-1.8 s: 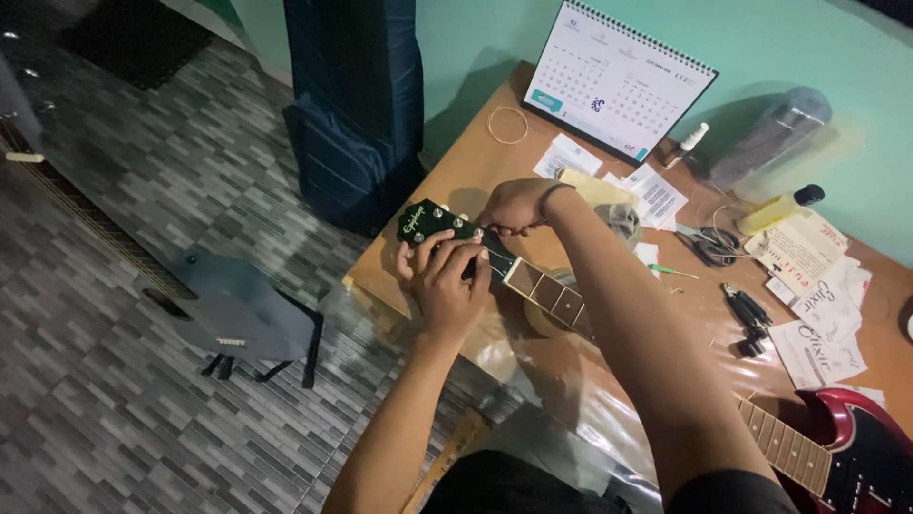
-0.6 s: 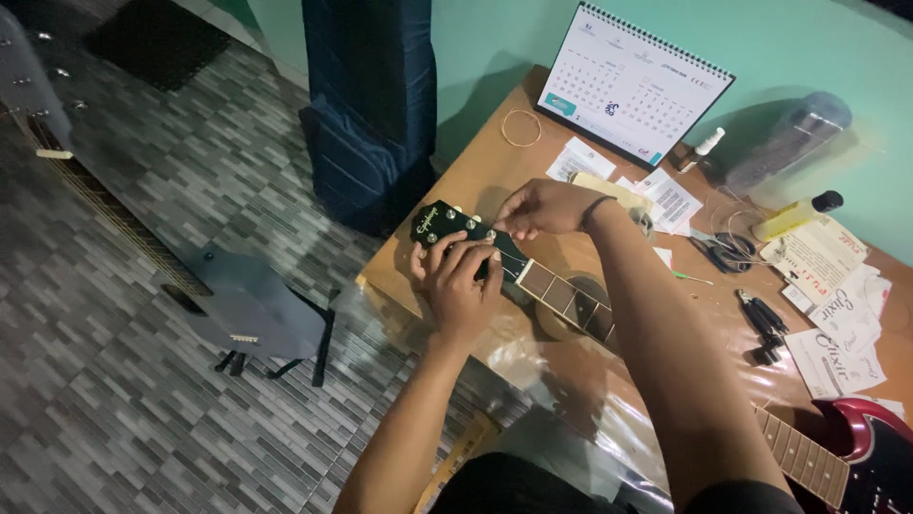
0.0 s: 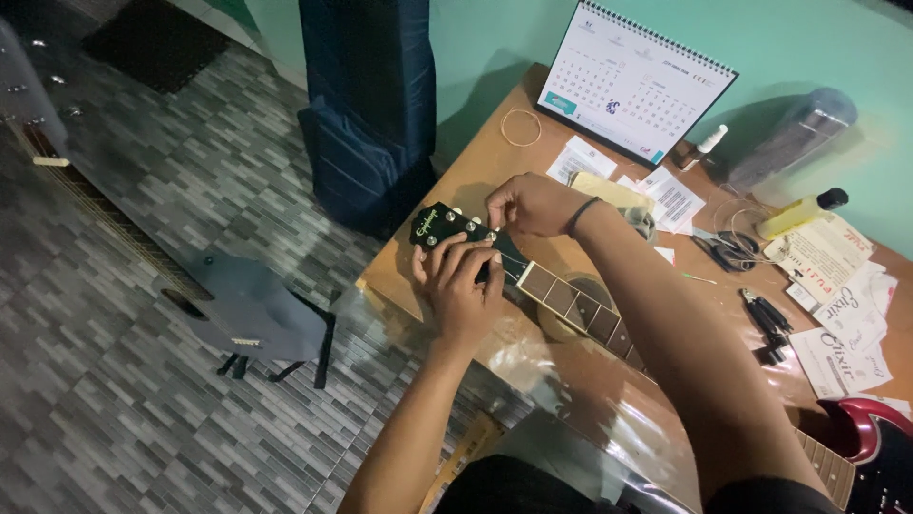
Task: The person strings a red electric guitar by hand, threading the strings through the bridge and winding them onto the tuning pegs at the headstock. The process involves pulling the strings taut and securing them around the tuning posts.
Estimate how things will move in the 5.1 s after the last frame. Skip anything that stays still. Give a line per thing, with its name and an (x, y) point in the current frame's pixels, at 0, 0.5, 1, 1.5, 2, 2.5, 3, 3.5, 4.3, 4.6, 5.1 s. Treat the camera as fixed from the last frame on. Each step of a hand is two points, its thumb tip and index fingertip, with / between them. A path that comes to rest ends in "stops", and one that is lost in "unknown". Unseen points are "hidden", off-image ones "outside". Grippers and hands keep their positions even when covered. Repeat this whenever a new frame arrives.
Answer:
red electric guitar: (806, 450) (783, 439) (836, 471) (880, 496) (858, 493) (855, 493) (797, 452) (816, 464) (778, 438) (779, 439) (785, 442)
thin steel guitar string: (505, 254) (505, 255) (512, 259) (533, 273) (559, 281) (579, 294) (523, 269) (510, 258) (488, 242) (492, 245) (504, 255)
left hand: (498, 255)/(498, 260) (495, 254)/(496, 256) (502, 256)/(504, 260) (512, 260)/(512, 262) (514, 256)/(517, 262) (497, 252)/(501, 254) (484, 262)/(489, 266) (487, 255)/(483, 253) (486, 247)/(474, 253) (476, 239)/(469, 244) (496, 251)/(490, 250)
right hand: (510, 231)/(495, 232) (494, 229)/(498, 239) (635, 307)/(624, 298) (745, 406)/(738, 395) (848, 488)/(842, 460) outside (791, 469)/(805, 440) (598, 334)/(604, 312) (497, 257)/(496, 245) (502, 257)/(499, 252) (515, 257)/(516, 253)

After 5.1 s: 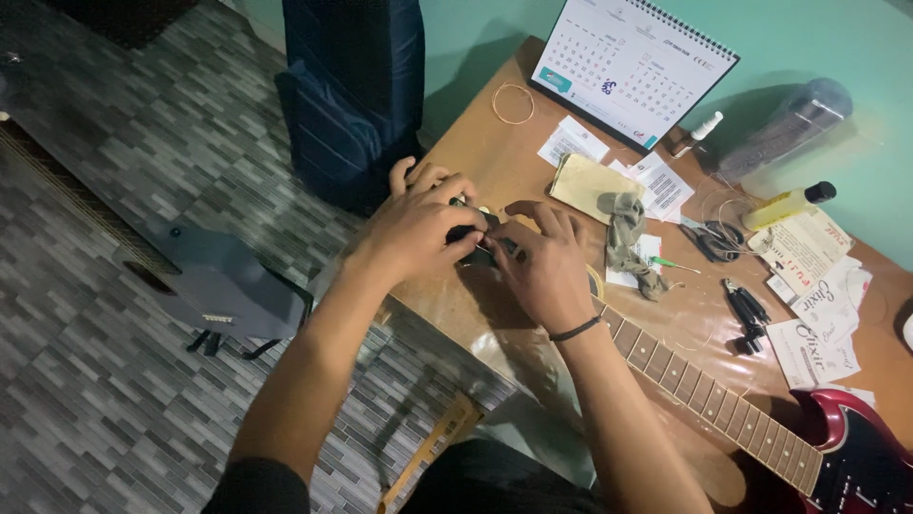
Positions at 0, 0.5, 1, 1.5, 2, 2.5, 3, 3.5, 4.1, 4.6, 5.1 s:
left hand: (478, 232)/(472, 231) (475, 230)/(466, 227) (474, 215)/(471, 210) (482, 217)/(472, 210) (487, 215)/(470, 212) (493, 219)/(467, 211) (492, 226)/(466, 218) (490, 213)/(464, 216) (495, 219)/(477, 224) (478, 238)/(474, 225) (483, 221)/(466, 215)
right hand: (498, 240)/(498, 235) (494, 236)/(496, 238) (497, 238)/(501, 238) (500, 240)/(505, 240) (525, 235)/(517, 225) (507, 219)/(496, 212) (496, 227)/(492, 216) (496, 220)/(495, 216) (497, 223)/(493, 215) (496, 214)/(493, 214) (494, 229)/(496, 224)

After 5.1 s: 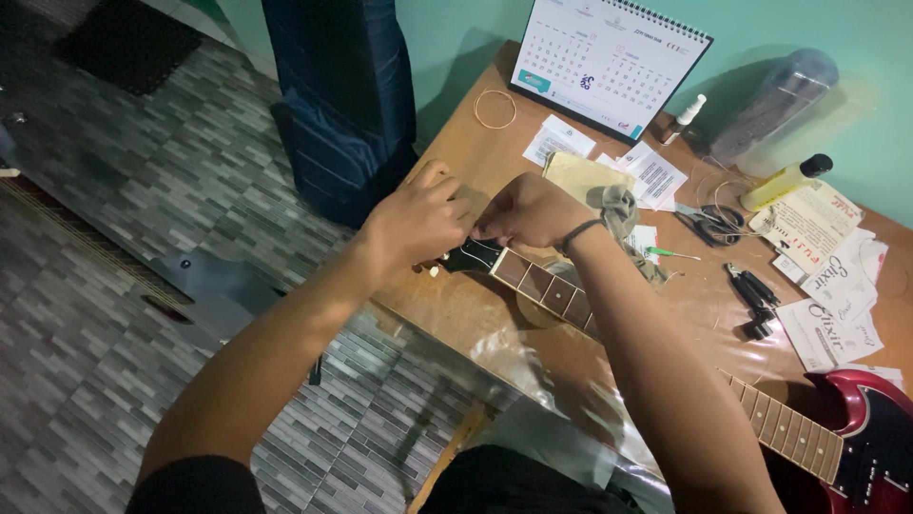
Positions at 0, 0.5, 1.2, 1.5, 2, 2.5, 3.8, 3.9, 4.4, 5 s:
left hand: (470, 228)/(454, 224) (467, 234)/(455, 228) (472, 230)/(446, 225) (473, 226)/(447, 222) (469, 226)/(454, 223) (459, 231)/(456, 223) (435, 220)/(442, 190) (416, 216)/(419, 185) (416, 249)/(399, 212) (419, 254)/(402, 216)
right hand: (480, 235)/(483, 229) (484, 231)/(486, 224) (486, 223)/(483, 218) (489, 227)/(482, 219) (491, 228)/(482, 219) (477, 216)/(472, 202) (496, 205)/(484, 207) (479, 209)/(475, 214) (465, 218)/(469, 216) (462, 220)/(470, 218)

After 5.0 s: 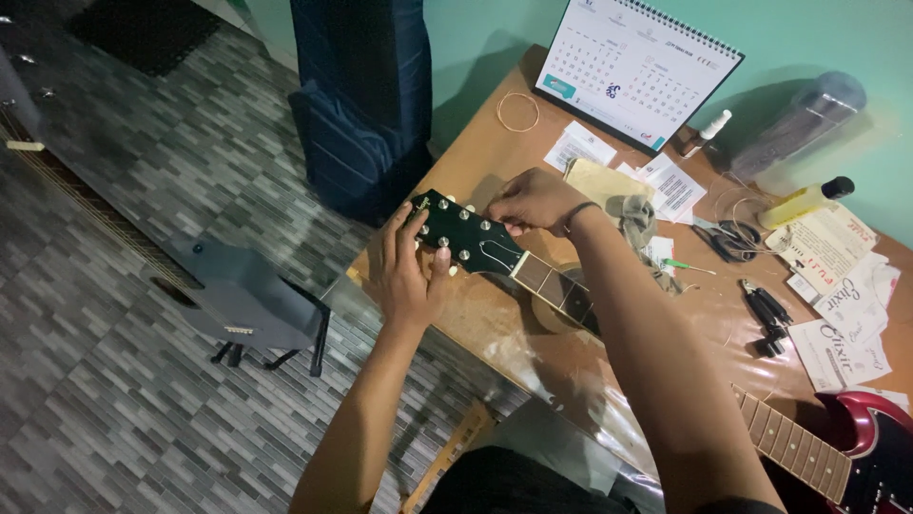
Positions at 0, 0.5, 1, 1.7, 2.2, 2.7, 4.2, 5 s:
red electric guitar: (778, 435) (778, 437) (778, 435) (784, 434) (783, 434) (790, 438) (795, 439) (823, 455)
left hand: (443, 251)/(426, 211) (443, 249)/(424, 211) (445, 252)/(426, 212) (508, 268)/(494, 226) (499, 270)/(485, 225) (569, 307)/(559, 266) (583, 328)/(582, 281) (585, 334)/(578, 291)

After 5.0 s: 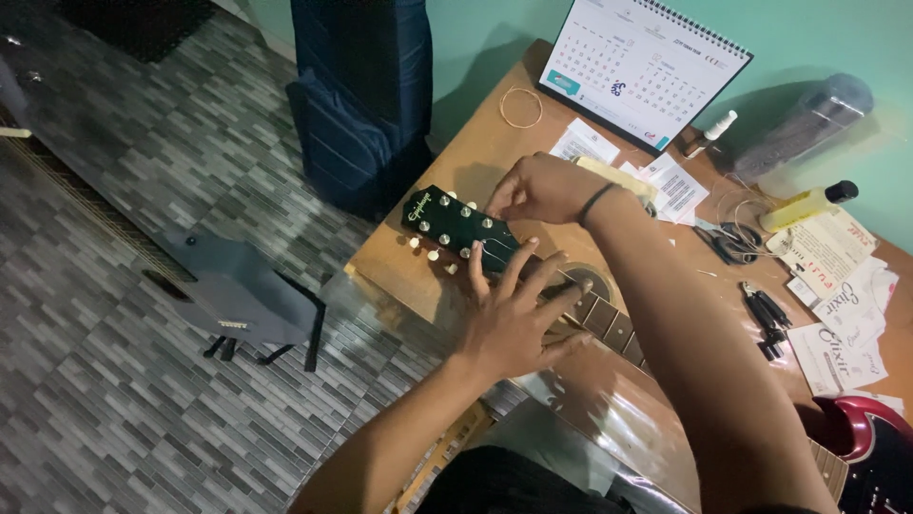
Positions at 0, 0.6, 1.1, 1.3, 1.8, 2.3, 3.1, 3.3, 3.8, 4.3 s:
red electric guitar: (825, 463) (830, 465) (827, 462) (829, 461) (827, 463) (803, 448) (806, 451) (808, 455) (798, 447) (794, 442)
left hand: (586, 336)/(579, 292) (590, 336)/(578, 300) (587, 336)/(592, 294) (589, 336)/(584, 299) (583, 339)/(584, 300) (581, 337)/(592, 299) (584, 332)/(593, 302) (586, 335)/(587, 303) (594, 333)/(592, 296) (590, 334)/(600, 298)

